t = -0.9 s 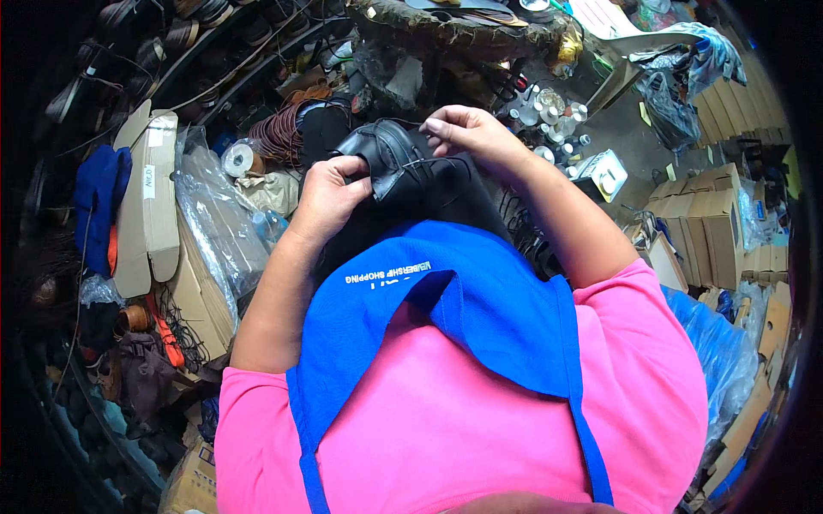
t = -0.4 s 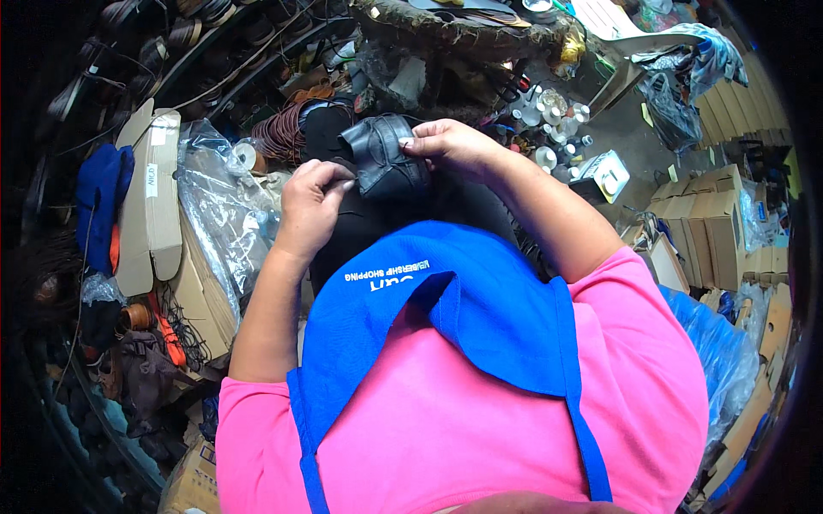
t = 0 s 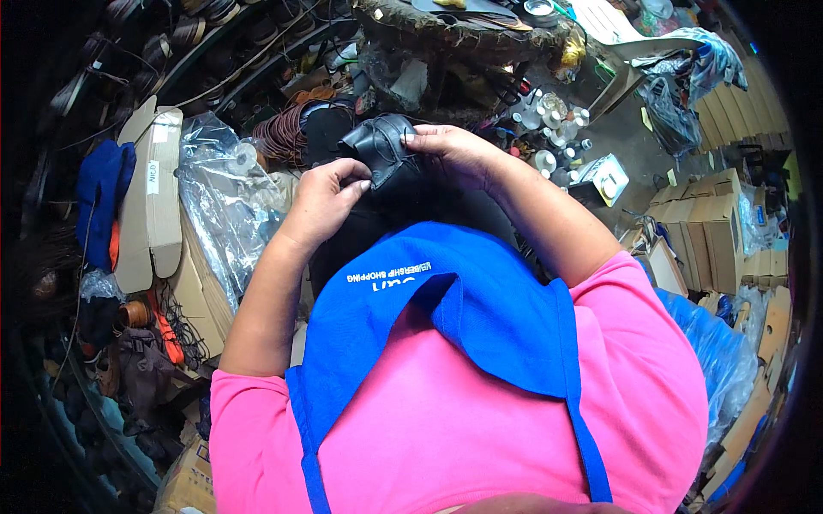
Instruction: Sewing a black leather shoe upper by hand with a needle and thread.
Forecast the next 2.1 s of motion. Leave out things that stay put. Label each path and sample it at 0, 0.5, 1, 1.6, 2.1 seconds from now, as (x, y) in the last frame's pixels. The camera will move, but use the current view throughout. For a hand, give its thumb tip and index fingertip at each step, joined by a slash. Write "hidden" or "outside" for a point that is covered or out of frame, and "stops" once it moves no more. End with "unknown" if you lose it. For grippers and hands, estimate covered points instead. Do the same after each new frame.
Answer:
black leather shoe upper: (383, 152) (389, 141) (386, 156) (405, 132) (379, 152)
needle with black thread: (372, 180) (375, 171) (362, 176) (268, 196) hidden
left hand: (363, 187)/(366, 177) (367, 172)/(373, 161) (361, 186)/(368, 174) (177, 156)/(204, 159) unknown
right hand: (403, 140)/(385, 141) (414, 131)/(393, 133) (406, 149)/(391, 152) (433, 116)/(414, 124) (425, 168)/(435, 153)

